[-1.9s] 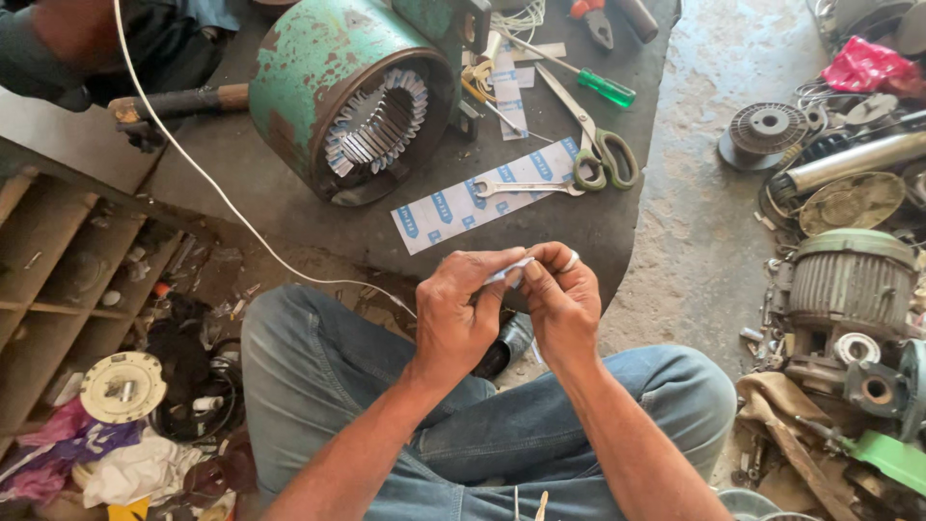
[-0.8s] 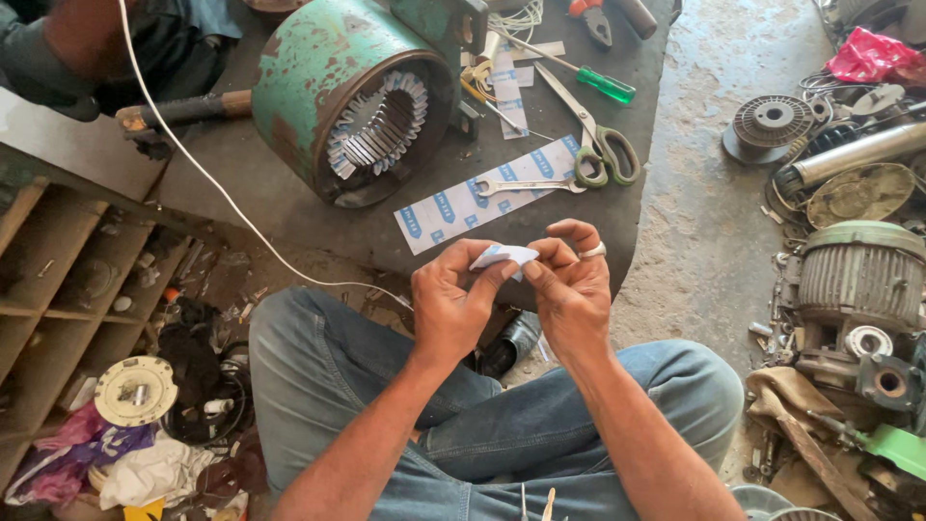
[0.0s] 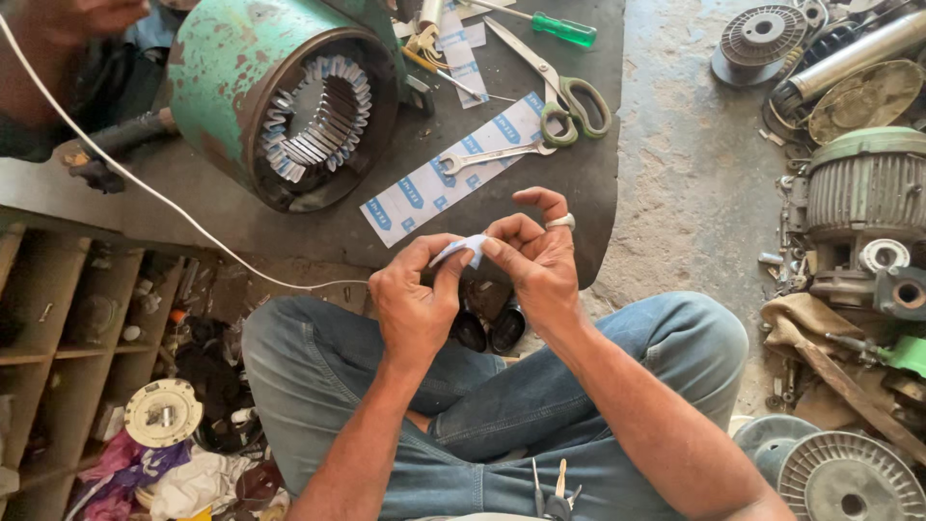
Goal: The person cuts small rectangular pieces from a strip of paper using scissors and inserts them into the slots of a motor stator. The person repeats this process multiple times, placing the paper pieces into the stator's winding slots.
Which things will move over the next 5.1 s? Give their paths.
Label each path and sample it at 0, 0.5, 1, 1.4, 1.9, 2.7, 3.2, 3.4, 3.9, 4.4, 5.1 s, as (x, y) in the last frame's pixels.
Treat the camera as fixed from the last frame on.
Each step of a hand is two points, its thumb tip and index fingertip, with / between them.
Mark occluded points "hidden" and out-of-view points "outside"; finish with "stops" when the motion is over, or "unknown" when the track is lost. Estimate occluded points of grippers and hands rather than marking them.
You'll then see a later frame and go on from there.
small blue and white paper piece: (459, 249) (451, 233) (465, 250) (466, 228) (473, 231) (474, 223) (469, 225) (474, 226) (518, 221) (506, 209) (497, 212)
silver wrench: (496, 155) (496, 155) (496, 155) (500, 165) (548, 220) (541, 216) (547, 228) (566, 213) (627, 189) (597, 200) (579, 200)
left hand: (467, 249)/(460, 241) (457, 238)/(450, 231) (471, 247)/(462, 243) (470, 243)/(474, 234) (491, 286)/(489, 235) (472, 256)/(481, 230) (480, 262)/(480, 231) (493, 284)/(480, 242) (514, 233)/(524, 199) (506, 232)/(520, 214) (499, 233)/(519, 213)
right hand: (495, 246)/(524, 202) (489, 248)/(502, 194) (489, 253)/(514, 206) (498, 169)/(474, 141) (515, 221)/(498, 195) (502, 224)/(482, 202) (505, 222)/(491, 199) (532, 194)/(521, 172) (593, 161)/(604, 135) (557, 195)/(554, 167) (535, 201)/(522, 180)

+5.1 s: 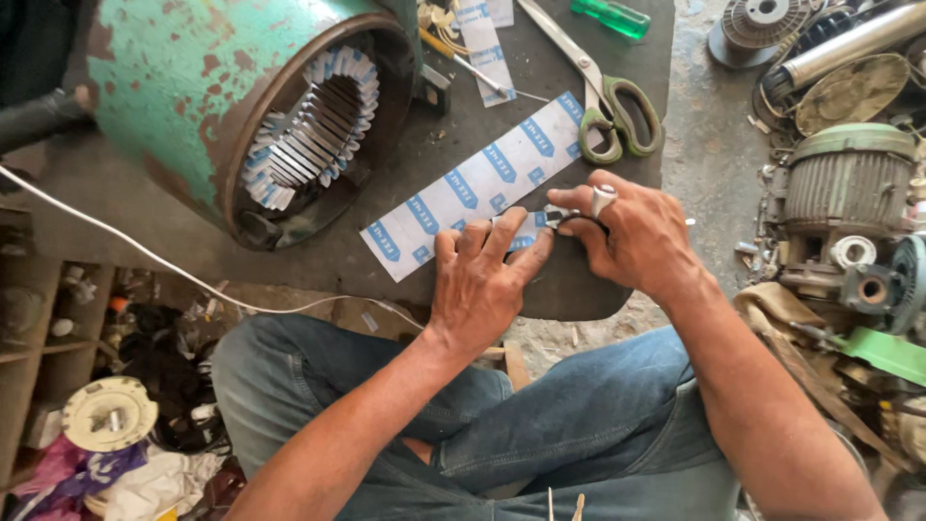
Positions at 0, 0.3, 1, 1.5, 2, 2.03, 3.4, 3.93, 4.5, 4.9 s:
small blue and white paper piece: (518, 232) (519, 228) (523, 228) (519, 231) (524, 225) (520, 227) (510, 260) (564, 230) stops
silver wrench: (615, 220) (614, 217) (617, 224) (605, 219) (563, 144) stops
green motor stator: (258, 107) (258, 107) (258, 107) (258, 107) (258, 107) (258, 107) (258, 107) (333, 98) (369, 114) (311, 149)
left hand: (519, 257)/(544, 235) (522, 264)/(545, 230) (528, 267)/(537, 236) (526, 271)/(532, 241) (437, 311)/(436, 292) (438, 313)/(436, 295) (505, 248)/(500, 232) outside (478, 123)/outside unknown
right hand: (564, 221)/(550, 195) (566, 208)/(550, 181) (568, 227)/(552, 202) (564, 206)/(551, 178) (528, 258)/(513, 205) (525, 259)/(510, 208) (522, 282)/(518, 245) (553, 250)/(562, 207) stops

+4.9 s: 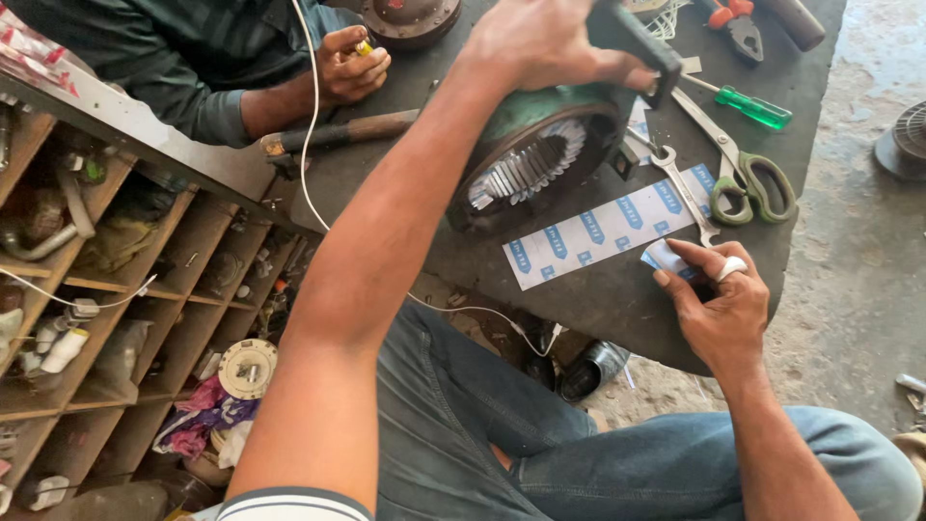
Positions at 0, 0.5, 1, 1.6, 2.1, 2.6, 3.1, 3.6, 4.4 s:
small blue and white paper piece: (668, 259) (581, 258) (505, 225) (503, 222) (502, 220) hidden hidden hidden hidden
green motor stator: (498, 159) (439, 182) (423, 186) (428, 183) (424, 185) (428, 184) (421, 187) (496, 183) (550, 160)
right hand: (659, 274)/(674, 244) (563, 265)/(571, 243) (504, 229)/(511, 212) (503, 237)/(491, 217) (501, 230)/(502, 222) (499, 225)/(505, 214) (504, 226)/(512, 202) (544, 220)/(551, 190) (561, 182)/(559, 163)

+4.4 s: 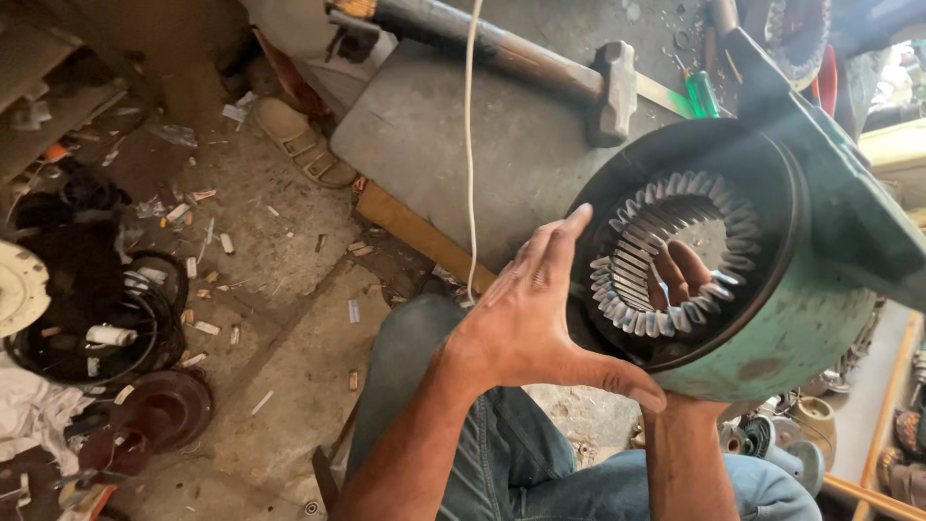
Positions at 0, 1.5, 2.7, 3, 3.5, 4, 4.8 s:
green motor stator: (723, 260) (625, 225) (717, 217) (720, 202) (712, 212) stops
green-handled scissors: (772, 275) (772, 275) (772, 275) (778, 283) (747, 267) (821, 343) (574, 414)
long blue and white paper strip: (694, 317) (694, 317) (694, 317) (694, 317) (694, 317) (700, 327) (675, 322)
left hand: (638, 410)/(574, 207) (513, 204)/(532, 206) (727, 123)/(669, 123) (688, 128)/(610, 103) (584, 377)/(568, 336) (622, 349)/(578, 299) (586, 334)/(570, 297)
right hand: (749, 303)/(701, 254) (597, 343)/(612, 313) (719, 399)/(732, 378) (765, 377)/(791, 358) (765, 330)/(786, 326) (836, 426)/(809, 400) (581, 478)/(579, 478)

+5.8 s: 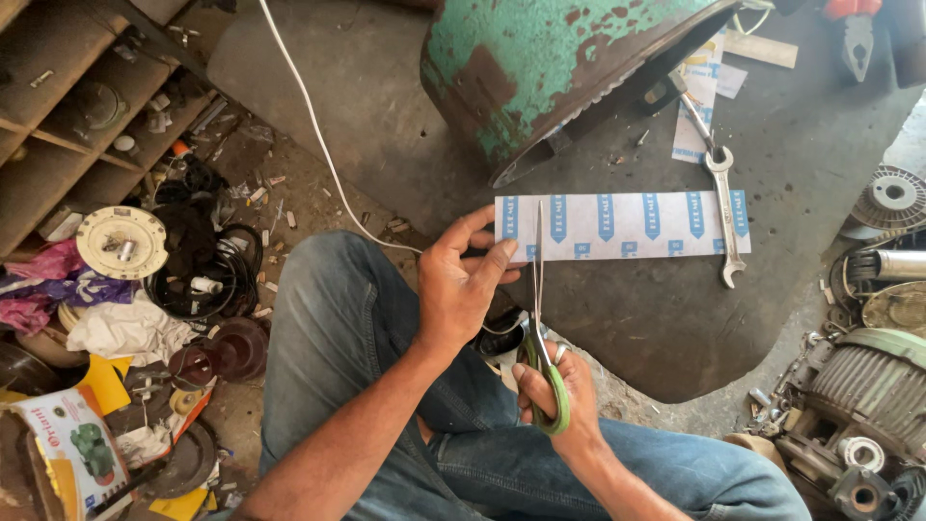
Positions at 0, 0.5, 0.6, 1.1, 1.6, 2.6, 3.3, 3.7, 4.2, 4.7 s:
green-handled scissors: (535, 316) (530, 317) (528, 313) (529, 322) (530, 338) (603, 424) (686, 460) (704, 467) (723, 480) (731, 477)
long blue and white paper strip: (622, 226) (620, 223) (618, 226) (612, 227) (609, 218) (700, 272) stops
small blue and white paper piece: hidden hidden hidden hidden hidden (533, 261) (624, 292) (627, 291) (649, 317) (647, 321)
left hand: (510, 243)/(502, 207) (507, 242)/(497, 205) (506, 244)/(498, 208) (502, 244)/(494, 205) (499, 242)/(495, 210) (523, 295)/(511, 254) (633, 341)/(602, 289) (641, 342)/(611, 285) (662, 332)/(661, 282) (663, 337)/(667, 297)
right hand: (517, 366)/(524, 378) (508, 363)/(517, 376) (507, 355)/(515, 369) (510, 352)/(519, 358) (506, 343)/(521, 354) (544, 402)/(577, 398) (578, 414)/(625, 432) (607, 412)/(632, 439) (606, 409)/(634, 426) (612, 401)/(640, 427)

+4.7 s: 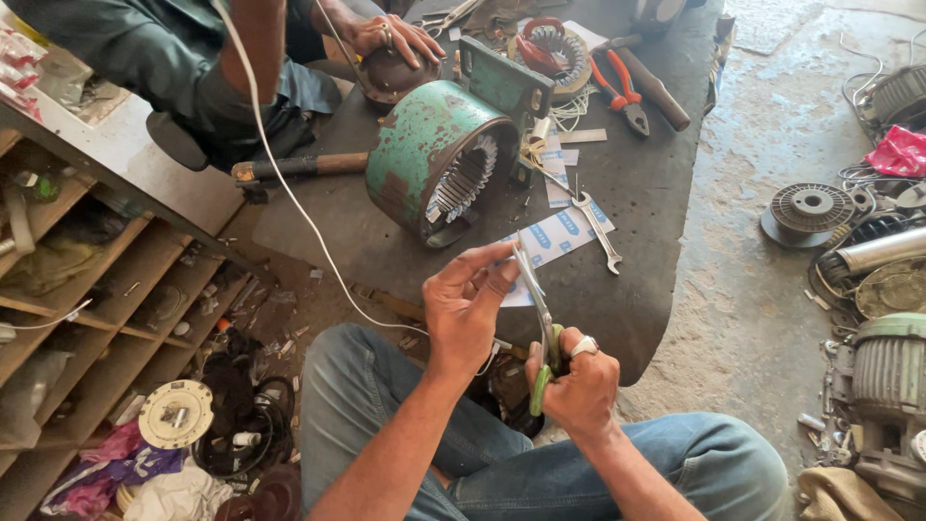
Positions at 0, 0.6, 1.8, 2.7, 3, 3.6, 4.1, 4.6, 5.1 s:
green-handled scissors: (541, 308) (553, 290) (631, 204) stops
small blue and white paper piece: (506, 265) (524, 299) (520, 315) (535, 315) (550, 316) (540, 309) (542, 317) (534, 317) (533, 313)
left hand: (516, 270)/(513, 250) (527, 286)/(530, 266) (523, 306)/(522, 292) (547, 309)/(541, 297) (559, 317)/(552, 299) (547, 314)/(539, 299) (551, 322)/(543, 309) (545, 318)/(538, 309) (540, 317)/(534, 305)
right hand: (534, 345)/(557, 355) (547, 327)/(568, 338) (554, 321)/(554, 305) (568, 320)/(566, 313) (575, 318)/(572, 310) (569, 324)/(577, 287) (567, 324)/(591, 292) (561, 322)/(591, 287) (562, 315)/(577, 295)

